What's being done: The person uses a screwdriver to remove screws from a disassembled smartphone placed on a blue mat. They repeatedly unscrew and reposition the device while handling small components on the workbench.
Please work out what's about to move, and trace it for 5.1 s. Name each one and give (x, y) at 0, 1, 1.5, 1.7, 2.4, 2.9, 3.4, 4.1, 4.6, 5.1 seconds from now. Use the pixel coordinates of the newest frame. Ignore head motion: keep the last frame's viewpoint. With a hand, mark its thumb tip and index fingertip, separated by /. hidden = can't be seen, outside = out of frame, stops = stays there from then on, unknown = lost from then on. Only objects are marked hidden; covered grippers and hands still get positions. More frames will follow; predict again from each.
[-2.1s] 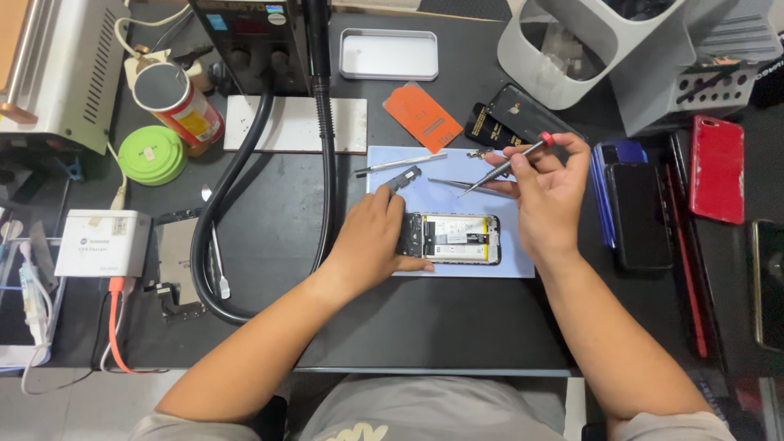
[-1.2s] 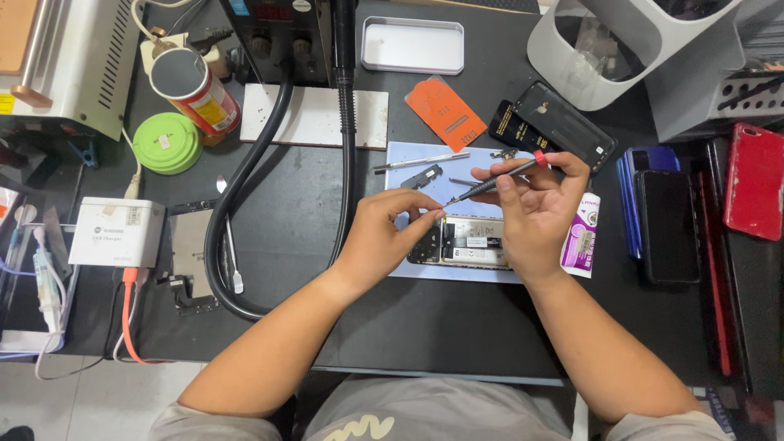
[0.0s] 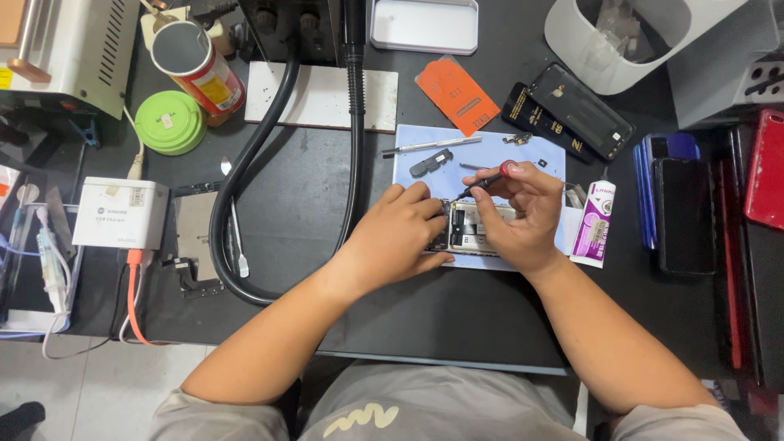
precision screwdriver with red cap: (484, 184) (466, 190) (461, 194) (461, 190) (477, 194) (502, 188) (506, 192) (514, 183) (515, 180) (521, 181)
opened smartphone with exposed battery: (473, 229) (471, 230) (467, 237) (467, 242) (477, 249) stops
left hand: (444, 263)/(436, 230) (440, 243)/(439, 225) (437, 248)/(436, 229) (436, 251)/(433, 234) (449, 248)/(443, 222) (458, 222)/(451, 208) (454, 215)/(450, 209) (453, 210)/(442, 205) (451, 206)/(447, 199) (450, 204)/(448, 196)
right hand: (476, 193)/(510, 171) (467, 200)/(483, 186) (459, 201)/(482, 183) (464, 199)/(481, 176) (472, 201)/(502, 179) (485, 199)/(541, 177) (489, 201)/(546, 183) (501, 191)/(563, 174) (505, 188)/(568, 166) (509, 188)/(575, 164)

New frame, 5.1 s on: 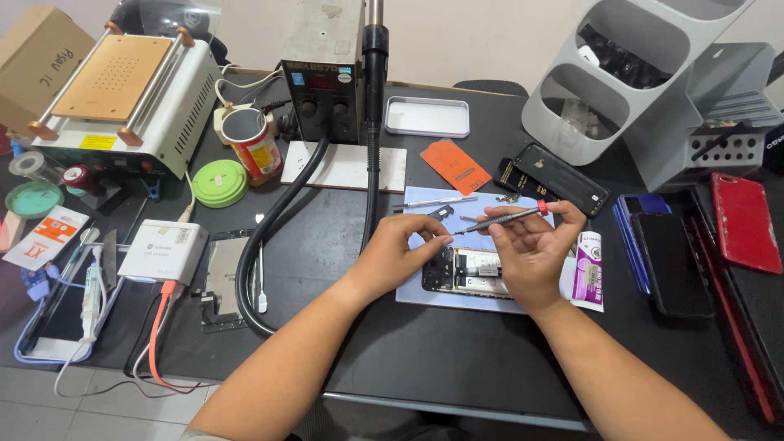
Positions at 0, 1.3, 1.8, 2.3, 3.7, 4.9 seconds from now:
opened smartphone with exposed battery: (470, 273) (480, 263) (482, 262) (480, 266) (479, 267) (482, 260)
left hand: (446, 240)/(445, 236) (444, 288)/(444, 250) (437, 286)/(436, 264) (441, 294)/(430, 276) (435, 283)/(436, 271) (420, 278)/(438, 264)

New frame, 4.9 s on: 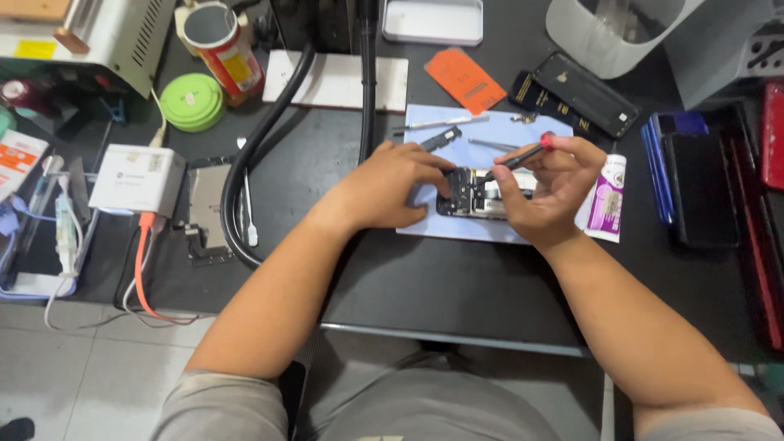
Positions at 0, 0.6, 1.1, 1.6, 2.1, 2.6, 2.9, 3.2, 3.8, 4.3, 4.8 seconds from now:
precision screwdriver with red cap: (514, 162) (475, 175) (465, 184) (463, 182) (466, 185) (458, 182) (458, 182) (454, 180) (514, 137) (510, 141) (506, 147)
left hand: (418, 214)/(439, 199) (409, 186)/(443, 196) (411, 187)/(442, 196) (411, 184)/(443, 190) (414, 184)/(440, 195) (414, 184)/(442, 188) (412, 185)/(439, 192) (411, 187)/(438, 194) (462, 189)/(451, 169) (458, 169)/(453, 162) (464, 173)/(458, 167)
right hand: (499, 167)/(553, 141) (462, 186)/(501, 162) (460, 195)/(482, 174) (458, 196)/(477, 175) (452, 197)/(473, 172) (451, 205)/(470, 176) (448, 206)/(466, 175) (447, 201)/(465, 167) (502, 151)/(558, 112) (496, 155)/(551, 120) (492, 162)/(545, 133)

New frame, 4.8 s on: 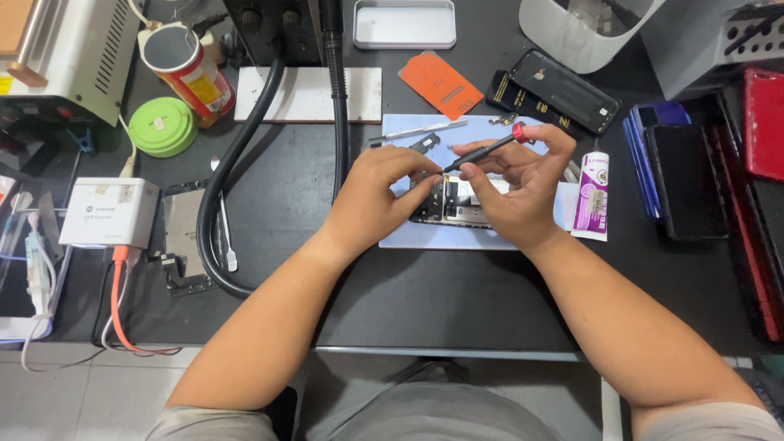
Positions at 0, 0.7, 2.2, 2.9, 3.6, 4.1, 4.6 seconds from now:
precision screwdriver with red cap: (480, 152) (480, 159) (488, 161) (483, 164) (480, 161) (462, 167) (451, 171)
left hand: (440, 182)/(434, 176) (437, 178)/(435, 173) (435, 188)/(424, 184) (433, 183)/(421, 179) (435, 189)/(424, 181) (428, 236)/(421, 181) (424, 229)/(419, 183)
right hand: (468, 167)/(517, 136) (466, 173)/(514, 148) (474, 172)/(531, 146) (468, 173)/(524, 153) (464, 175)/(516, 148) (452, 182)/(486, 151) (441, 190)/(470, 154)

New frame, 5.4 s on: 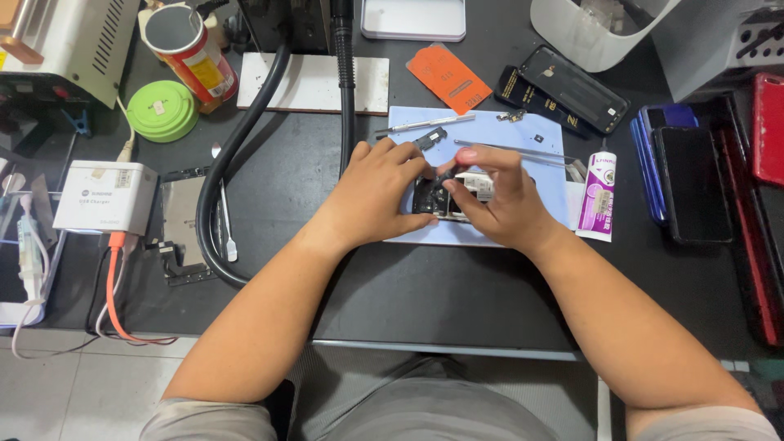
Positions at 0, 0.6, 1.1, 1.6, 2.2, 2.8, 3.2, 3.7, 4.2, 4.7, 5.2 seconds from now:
precision screwdriver with red cap: (452, 169) (450, 166) (449, 172) (454, 176) (535, 122) (500, 138) (493, 156) (499, 157) (501, 148) stops
opened smartphone with exposed battery: (468, 197) (469, 194) (471, 195) (470, 198) (469, 205) (455, 220) (443, 214) stops
small black phone speaker module: (428, 140) (428, 140) (428, 140) (428, 140) (428, 140) (428, 140) (426, 140) (427, 155) (468, 165) (520, 111) (514, 114)
left hand: (428, 225)/(426, 176) (427, 223)/(427, 177) (425, 223)/(423, 176) (435, 222)/(432, 169) (455, 238)/(463, 178) (437, 250)/(455, 197) (429, 177)/(422, 152) (409, 168)/(415, 151) (449, 178)/(448, 159) (460, 246)/(476, 220) (428, 216)/(442, 200)
right hand: (447, 182)/(468, 154) (446, 183)/(465, 155) (442, 189)/(462, 163) (437, 193)/(456, 168) (507, 138)/(503, 110) (493, 155)/(481, 131) (490, 168)/(476, 145) (492, 168)/(481, 151) (469, 177)/(459, 148) (499, 133)/(522, 100) (493, 135)/(508, 93)

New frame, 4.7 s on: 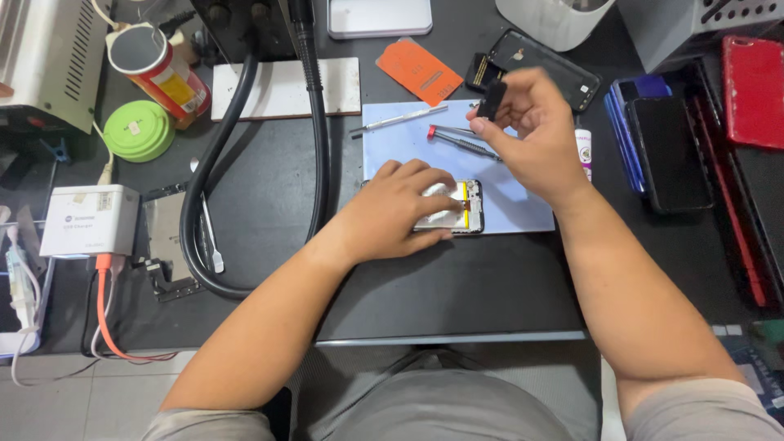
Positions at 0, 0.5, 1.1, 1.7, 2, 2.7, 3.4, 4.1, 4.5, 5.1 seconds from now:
precision screwdriver with red cap: (468, 146) (468, 146) (468, 146) (468, 146) (468, 146) (468, 146) (468, 146) (468, 146) (471, 119) (471, 117)
small black phone speaker module: (491, 100) (486, 104) (493, 175) (482, 197) (475, 201) (472, 207) stops
left hand: (446, 239)/(459, 212) (412, 212)/(424, 196) (419, 213)/(438, 202) (443, 229)/(443, 218) (443, 242)/(442, 215) (443, 243)/(442, 217) (455, 253)/(464, 206) (464, 256)/(472, 207) (464, 259)/(474, 208) (439, 184)/(426, 164)
right hand: (474, 124)/(494, 89) (470, 126)/(480, 83) (490, 197)/(487, 172) (490, 203)/(465, 175) (483, 202)/(470, 182) (476, 218)/(466, 185) (476, 203)/(486, 173) (466, 161)/(475, 143) (465, 140)/(468, 116) (458, 145)/(501, 81)

